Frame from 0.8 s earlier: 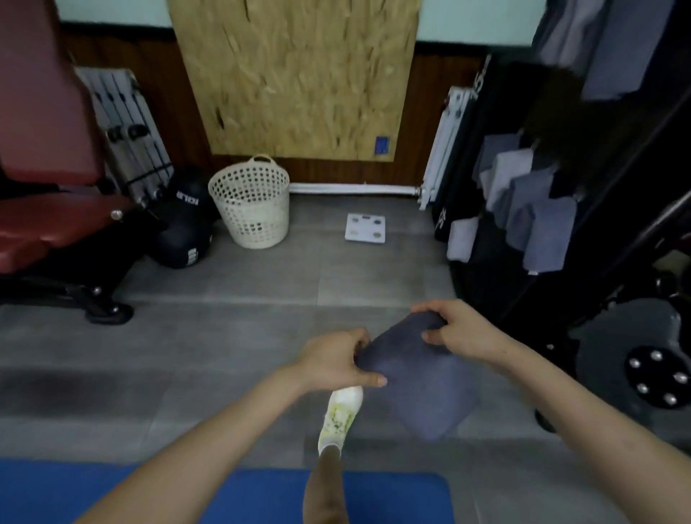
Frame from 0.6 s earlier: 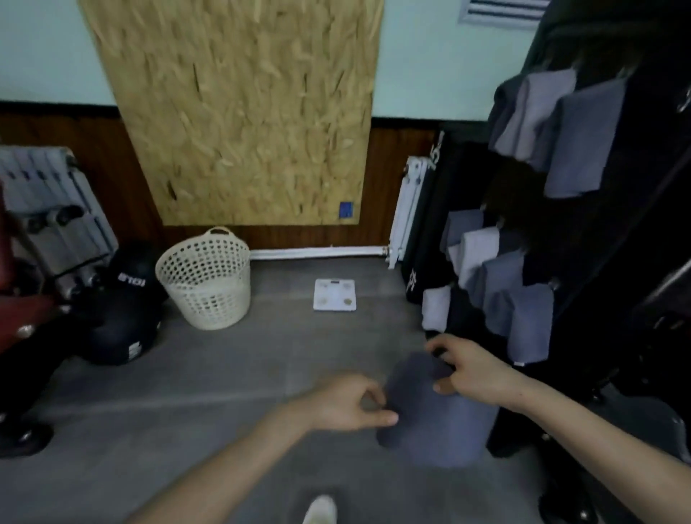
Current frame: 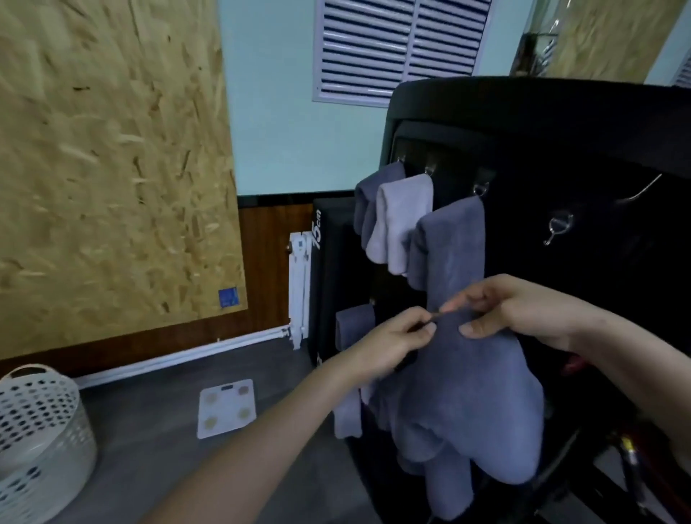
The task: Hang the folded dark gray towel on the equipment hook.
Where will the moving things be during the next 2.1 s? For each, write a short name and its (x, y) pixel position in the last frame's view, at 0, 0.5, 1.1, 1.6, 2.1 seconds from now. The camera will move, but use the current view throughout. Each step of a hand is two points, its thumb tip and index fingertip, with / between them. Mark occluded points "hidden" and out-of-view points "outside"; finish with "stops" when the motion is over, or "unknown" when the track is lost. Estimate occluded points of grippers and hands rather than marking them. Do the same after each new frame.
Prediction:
folded dark gray towel: (470, 394) (550, 286) (541, 291) (530, 290) (528, 293)
left hand: (433, 325)/(439, 333) (526, 222)/(525, 227) (546, 219)/(532, 230) (548, 223)/(534, 223) (543, 219)/(536, 235)
right hand: (456, 338)/(436, 318) (544, 226)/(544, 217) (570, 246)/(576, 244) (552, 232)/(560, 249) (562, 246)/(564, 249)

